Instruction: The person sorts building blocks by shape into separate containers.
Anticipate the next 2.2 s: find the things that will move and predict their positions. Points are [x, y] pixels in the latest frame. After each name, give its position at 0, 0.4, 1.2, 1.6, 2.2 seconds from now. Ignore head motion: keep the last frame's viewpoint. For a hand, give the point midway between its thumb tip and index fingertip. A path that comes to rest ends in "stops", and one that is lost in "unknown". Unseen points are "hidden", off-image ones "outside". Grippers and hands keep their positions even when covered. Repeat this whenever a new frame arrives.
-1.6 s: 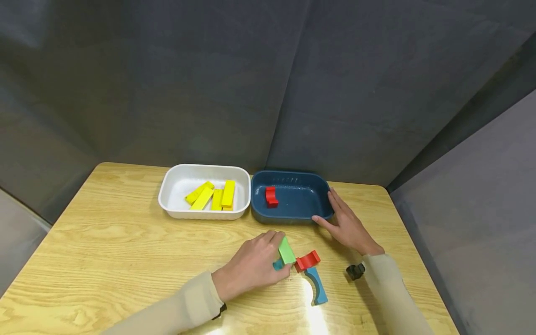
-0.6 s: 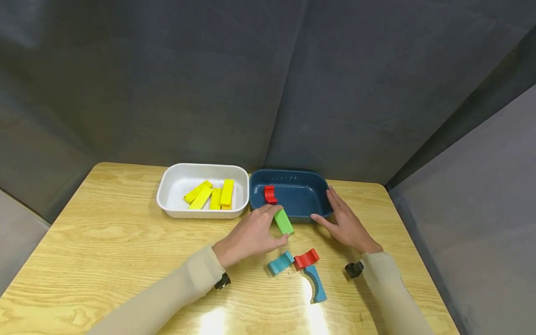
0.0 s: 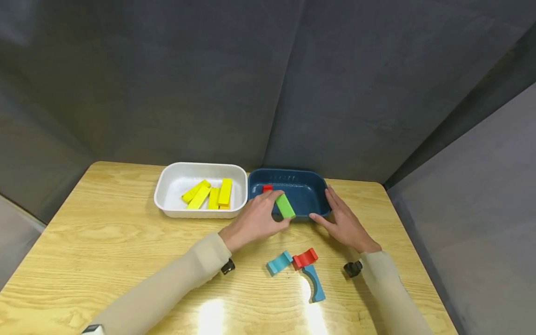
green arch block: [286, 207] [286, 200] [291, 197] [290, 194] [283, 198]
left hand: [293, 204] [294, 197] [298, 195] [296, 192] [288, 190]

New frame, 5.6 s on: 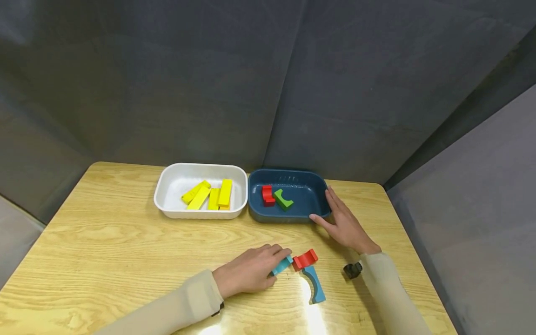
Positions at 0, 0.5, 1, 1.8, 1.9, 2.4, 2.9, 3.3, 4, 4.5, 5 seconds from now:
light blue wavy block: [281, 265] [281, 265] [280, 262] [278, 242] [279, 239] [279, 224] [279, 211] [279, 204] [279, 194] [280, 193] [280, 204]
left hand: [290, 262] [291, 262] [289, 259] [289, 239] [289, 236] [290, 221] [290, 209] [290, 202] [289, 193] stops

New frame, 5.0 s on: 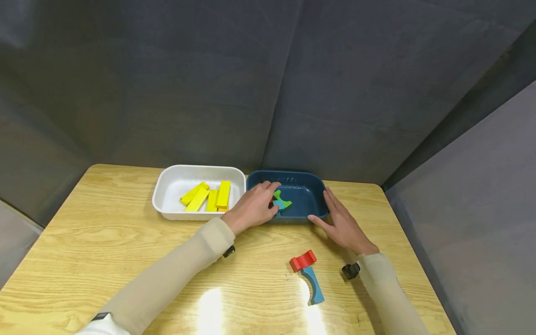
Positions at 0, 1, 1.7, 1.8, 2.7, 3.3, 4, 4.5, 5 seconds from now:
left hand: [287, 195] [282, 202] [280, 219] [280, 223] [313, 269] [327, 281] stops

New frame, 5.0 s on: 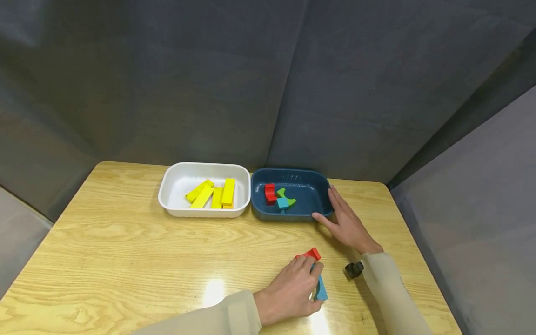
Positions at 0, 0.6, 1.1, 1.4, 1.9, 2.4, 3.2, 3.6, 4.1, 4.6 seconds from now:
blue arch block: [321, 283] [320, 281] [319, 280] [313, 276] [303, 257] [301, 234] [295, 198] [298, 192] [303, 191] [304, 190]
left hand: [328, 280] [328, 277] [327, 277] [322, 271] [311, 253] [311, 231] [304, 195] [304, 189] [309, 187] [310, 187]

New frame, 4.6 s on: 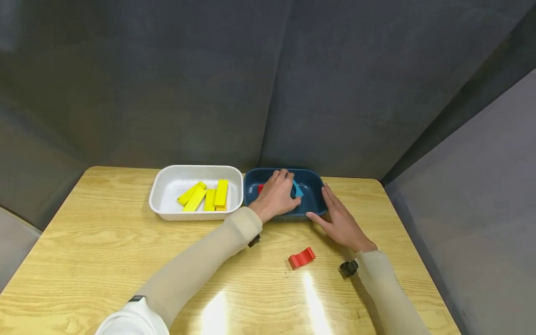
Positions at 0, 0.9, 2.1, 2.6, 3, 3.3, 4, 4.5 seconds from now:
left hand: [304, 187] [306, 187] [302, 208] [303, 228] [308, 244] [312, 252] stops

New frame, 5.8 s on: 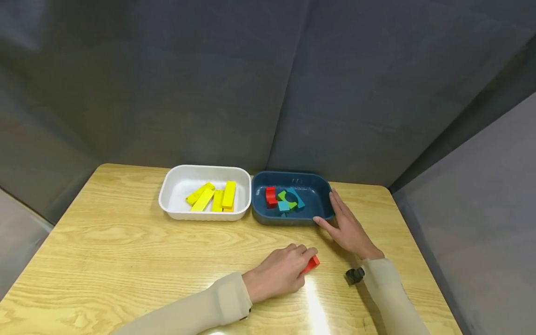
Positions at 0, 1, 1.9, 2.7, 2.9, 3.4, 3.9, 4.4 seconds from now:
red wavy block: [311, 264] [305, 252] [295, 216] [276, 198] [273, 198] [273, 200] [273, 204] [273, 207]
left hand: [316, 260] [313, 248] [304, 213] [284, 199] [281, 199] [281, 201] [281, 205] [288, 204]

